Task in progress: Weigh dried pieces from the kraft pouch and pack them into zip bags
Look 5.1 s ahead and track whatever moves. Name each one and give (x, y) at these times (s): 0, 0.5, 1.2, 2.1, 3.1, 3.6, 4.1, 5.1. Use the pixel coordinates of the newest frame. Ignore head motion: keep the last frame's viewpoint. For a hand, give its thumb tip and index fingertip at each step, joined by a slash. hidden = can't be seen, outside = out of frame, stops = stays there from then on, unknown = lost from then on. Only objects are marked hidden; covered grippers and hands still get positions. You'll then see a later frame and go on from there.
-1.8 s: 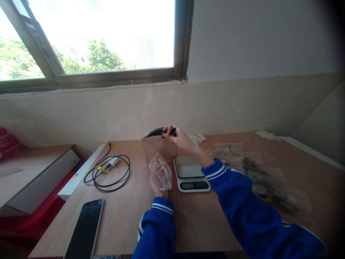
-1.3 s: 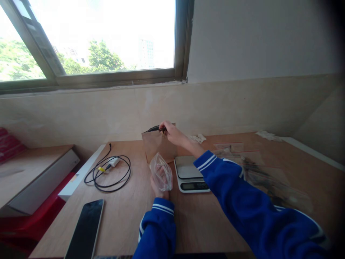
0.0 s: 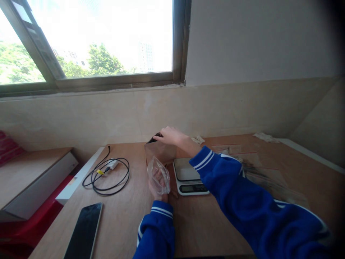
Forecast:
clear zip bag: (158, 176) (158, 176) (154, 177) (155, 177) (155, 177) (158, 177) (168, 177) (165, 185)
small thin dried piece: hidden (173, 194) hidden hidden (161, 131) hidden hidden hidden
left hand: (153, 173)/(157, 169) (152, 173)/(157, 169) (147, 178)/(151, 169) (148, 179)/(151, 170) (148, 177)/(152, 170) (149, 176)/(156, 168) (157, 173)/(159, 170) (156, 180)/(149, 172)
right hand: (153, 138)/(162, 138) (158, 129)/(161, 130) (170, 188)/(166, 183) (164, 173)/(160, 174) (160, 134)/(158, 130) (155, 139)/(153, 133) (170, 159)/(171, 164) (224, 171)/(222, 171)

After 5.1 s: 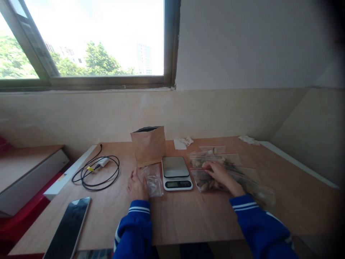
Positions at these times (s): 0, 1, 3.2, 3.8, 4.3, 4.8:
clear zip bag: (151, 181) (140, 184) stops
clear zip bag with red seal: (210, 180) (178, 195) (162, 183) (155, 177) stops
handful of brown dried slices: hidden hidden (159, 178) (153, 171) (155, 174) (152, 170)
left hand: (144, 177)/(138, 169) (181, 201)/(184, 196) (152, 172)/(163, 171) (145, 170)/(152, 166) unknown
right hand: (208, 170)/(206, 170) (182, 199)/(180, 202) (187, 179)/(180, 177) (151, 171)/(149, 164) (152, 178)/(150, 172) (152, 171)/(149, 166)

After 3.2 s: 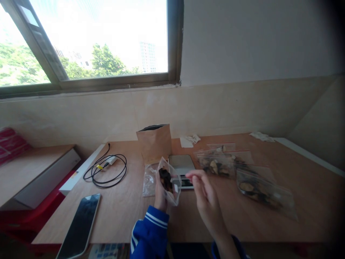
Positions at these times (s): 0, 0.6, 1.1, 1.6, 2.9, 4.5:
clear zip bag with red seal: (169, 181) (162, 175) (161, 174) (160, 174) hidden (159, 173)
handful of brown dried slices: (165, 176) (159, 169) (161, 171) (158, 168) (156, 129) hidden
clump of dark dried slices: (168, 185) hidden hidden hidden hidden (158, 175)
left hand: (158, 170)/(169, 169) (151, 168)/(158, 164) unknown
right hand: (194, 178)/(187, 175) (157, 169)/(155, 162) (158, 176)/(157, 170) (158, 169)/(155, 164) (157, 131)/(153, 128) (157, 153)/(152, 158)

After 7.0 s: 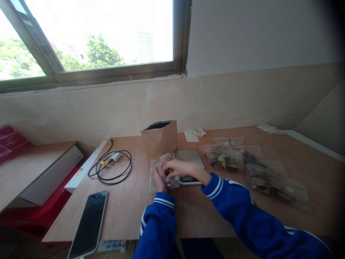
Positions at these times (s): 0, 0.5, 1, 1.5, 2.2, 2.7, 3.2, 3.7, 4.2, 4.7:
clump of dark dried slices: (167, 172) (164, 164) (165, 115) (162, 122) (160, 123) (161, 120) (162, 124) (160, 128) (160, 131) (161, 132)
right hand: (169, 179)/(164, 179) (164, 164)/(161, 161) (166, 114)/(165, 111) (160, 122)/(160, 120) (159, 121)/(158, 119) (160, 121)/(159, 117) (159, 125)/(159, 120) (157, 131)/(156, 127) (159, 135)/(155, 128) (156, 133)/(154, 135)

